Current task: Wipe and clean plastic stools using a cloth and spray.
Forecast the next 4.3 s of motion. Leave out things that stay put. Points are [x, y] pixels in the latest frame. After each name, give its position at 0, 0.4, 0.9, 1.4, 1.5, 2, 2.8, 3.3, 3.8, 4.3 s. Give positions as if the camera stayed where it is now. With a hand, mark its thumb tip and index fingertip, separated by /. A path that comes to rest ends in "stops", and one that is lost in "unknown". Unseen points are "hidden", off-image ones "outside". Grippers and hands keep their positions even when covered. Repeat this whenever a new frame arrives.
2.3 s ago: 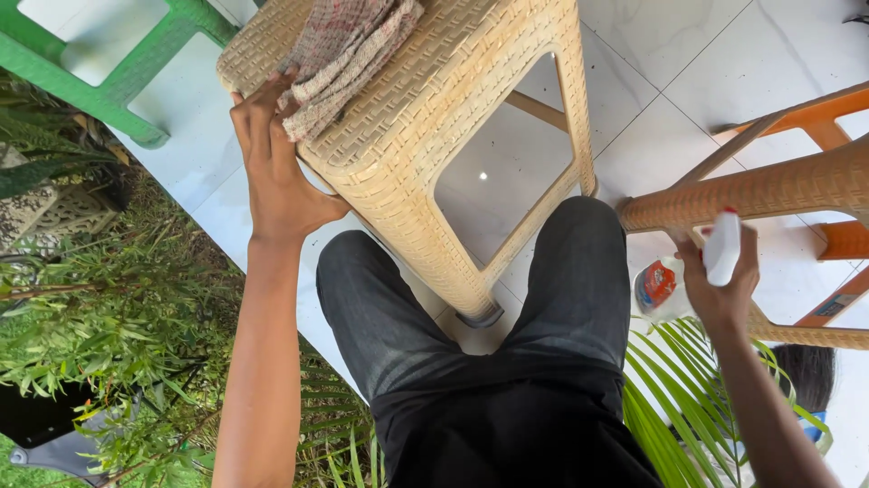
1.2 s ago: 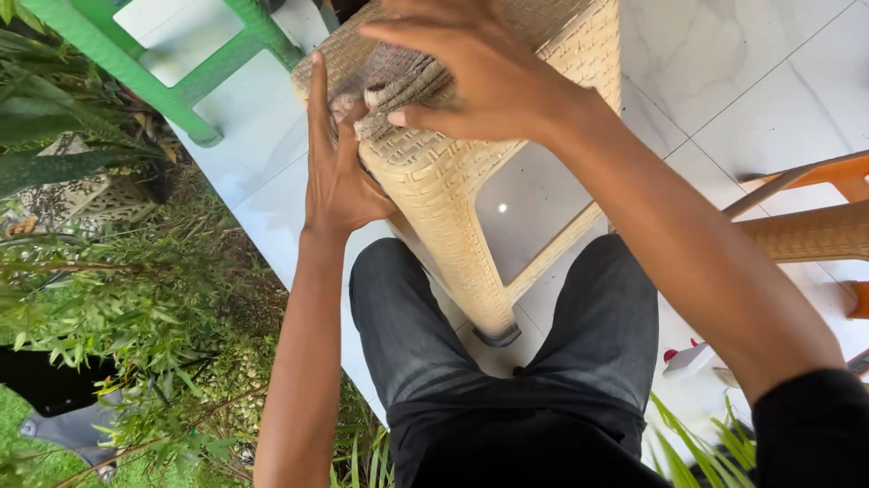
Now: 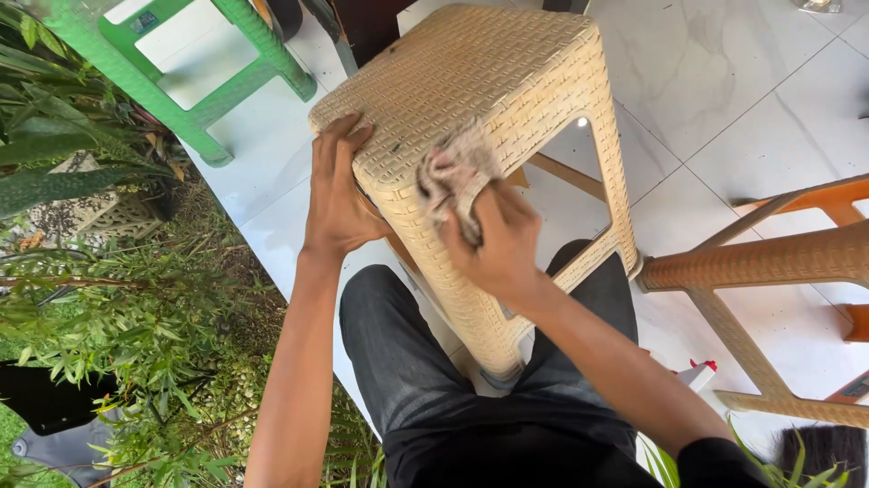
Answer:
beige basket-weave plastic stool: [468, 156] [455, 148] [465, 149] [481, 159] [478, 155] [479, 146] [464, 135] [484, 120] stops
checked cleaning cloth: [455, 176] [540, 84] [557, 42] [578, 56] [577, 52] [599, 96] [566, 14] [578, 38] [609, 171] [613, 194]
left hand: [419, 204]/[370, 128] [418, 194]/[364, 128] [418, 197]/[372, 125] [443, 135]/[417, 116] [465, 117]/[433, 83] [448, 125]/[412, 79] [445, 115]/[406, 66] [450, 110]/[408, 64] [446, 112]/[411, 62] [464, 100]/[428, 48]
right hand: [456, 204]/[469, 176] [523, 105]/[547, 69] [543, 80]/[566, 66] [545, 86]/[594, 42] [544, 87]/[590, 41] [597, 94]/[596, 78] [588, 20]/outside [593, 46]/[571, 55] [625, 165]/[611, 187] [605, 206]/[610, 201]

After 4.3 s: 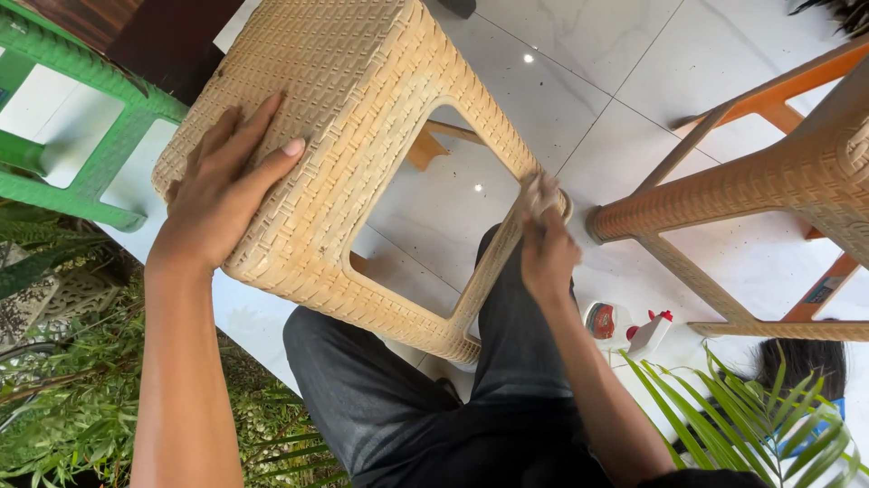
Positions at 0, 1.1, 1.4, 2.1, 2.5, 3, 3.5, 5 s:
beige basket-weave plastic stool: [346, 156] [347, 165] [330, 167] [323, 174] [312, 185] [315, 177] [322, 176] [331, 208]
checked cleaning cloth: [539, 201] [474, 324] [454, 306] [262, 283] [290, 301] [292, 279] [343, 292] [471, 303]
left hand: [297, 149]/[270, 95] [313, 149]/[284, 89] [299, 149]/[274, 92] [285, 160]/[275, 98] [285, 168]/[274, 109] [293, 168]/[281, 112] [302, 163]/[285, 112] [385, 326]/[321, 236]
right hand: [529, 216]/[536, 209] [476, 308]/[479, 299] [448, 310]/[454, 288] [282, 312]/[255, 289] [305, 322]/[284, 300] [311, 314]/[276, 290] [340, 333]/[330, 307] [436, 315]/[460, 275]

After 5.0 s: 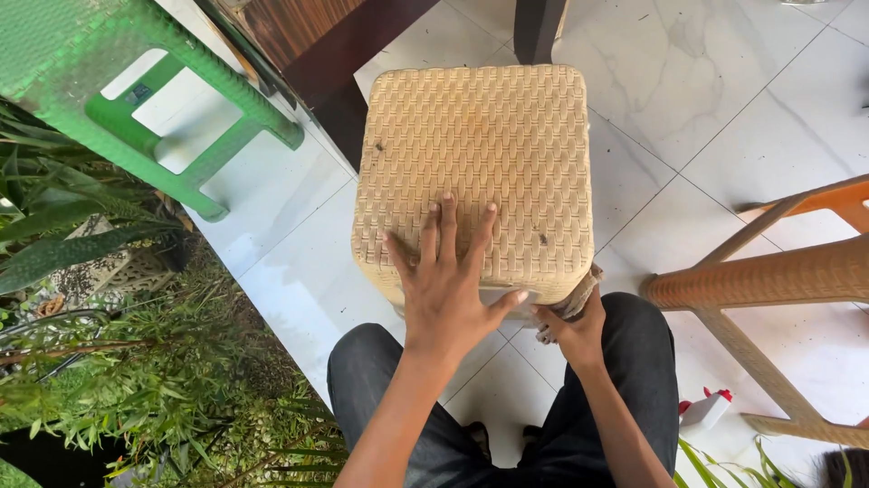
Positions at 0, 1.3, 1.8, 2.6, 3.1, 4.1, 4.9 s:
beige basket-weave plastic stool: [472, 190] [397, 279] [426, 268] [419, 267] [426, 270] [411, 280] [365, 309]
checked cleaning cloth: [573, 301] [568, 277] [569, 216] [579, 184] [522, 194] [509, 237] [432, 365]
left hand: [529, 300]/[490, 208] [536, 289]/[510, 234] [434, 304]/[391, 290] [458, 302]/[415, 299] [522, 318]/[466, 322] [461, 249]/[424, 269] [413, 181]/[401, 189]
right hand: [537, 307]/[564, 274] [536, 311]/[558, 254] [573, 234]/[556, 208] [584, 190]/[577, 178] [526, 213]/[508, 185] [528, 247]/[515, 225] [438, 384]/[428, 356]

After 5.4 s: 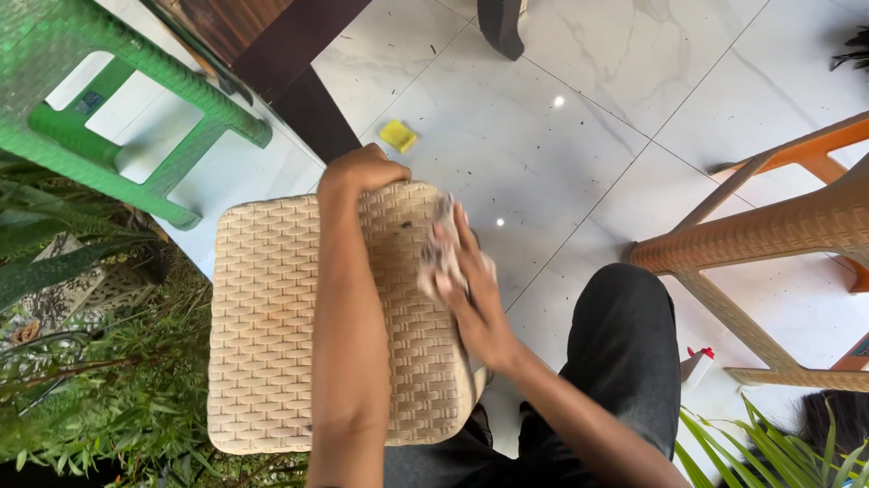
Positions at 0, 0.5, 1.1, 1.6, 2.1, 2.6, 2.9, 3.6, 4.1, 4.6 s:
beige basket-weave plastic stool: [353, 312] [361, 319] [376, 326] [385, 315] [387, 316] [395, 298] [404, 272] [406, 260] [395, 278] [398, 276]
checked cleaning cloth: [441, 258] [457, 202] [493, 277] [512, 384] [539, 322] [442, 197] [450, 202] [503, 282] [510, 368] [510, 382]
left hand: [407, 179]/[385, 182] [412, 177]/[391, 182] [421, 177]/[405, 196] [433, 176]/[411, 201] [429, 181]/[407, 206] [421, 173]/[400, 201] [422, 164]/[400, 194] [431, 152]/[410, 182] [432, 165]/[411, 192] [440, 160]/[416, 185]
right hand: [445, 284]/[440, 233] [459, 228]/[461, 181] [485, 313]/[491, 260] [512, 391]/[505, 355] [558, 307]/[532, 288] [445, 186]/[441, 199] [456, 192]/[456, 209] [499, 281]/[498, 280] [514, 360]/[503, 373] [520, 366]/[502, 374]

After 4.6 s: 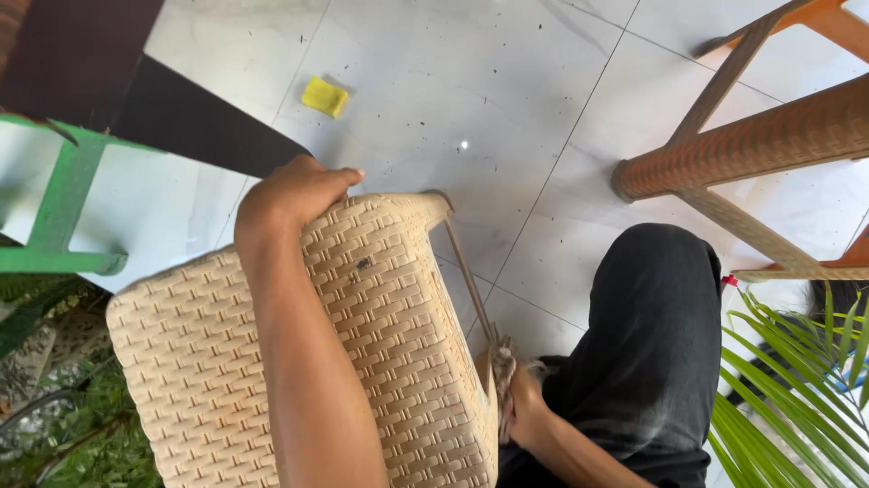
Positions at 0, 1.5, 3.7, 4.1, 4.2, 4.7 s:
beige basket-weave plastic stool: [333, 339] outside hidden hidden hidden hidden
tan-orange diamond-weave plastic stool: [774, 146] [774, 146] [774, 146] outside outside outside
checked cleaning cloth: [502, 380] [224, 474] hidden hidden outside outside
left hand: [354, 177]/[335, 211] outside unknown
right hand: [511, 361]/[493, 371] outside/[206, 452] unknown

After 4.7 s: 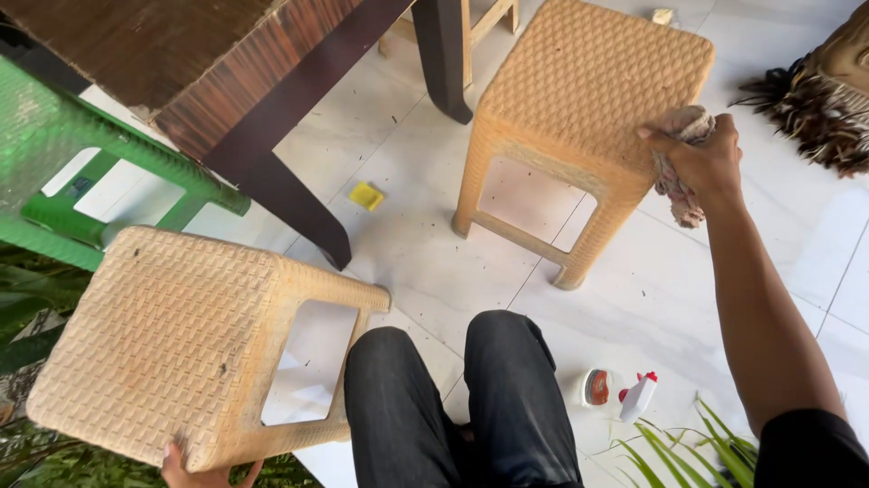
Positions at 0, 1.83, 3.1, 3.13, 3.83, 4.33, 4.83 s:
tan-orange diamond-weave plastic stool: [577, 129] [515, 130] [591, 133] [589, 134] [632, 149] stops
checked cleaning cloth: [682, 163] [676, 257] [833, 355] [844, 356] [702, 382] [688, 382] [563, 313]
spray bottle with white and red trigger: [614, 392] [614, 392] [832, 294] [842, 293] [677, 335] [708, 325] [690, 352]
right hand: [642, 141]/[696, 133] [645, 243]/[662, 243] outside outside [807, 410]/[745, 360] [770, 419]/[743, 348] [709, 353]/[734, 319]

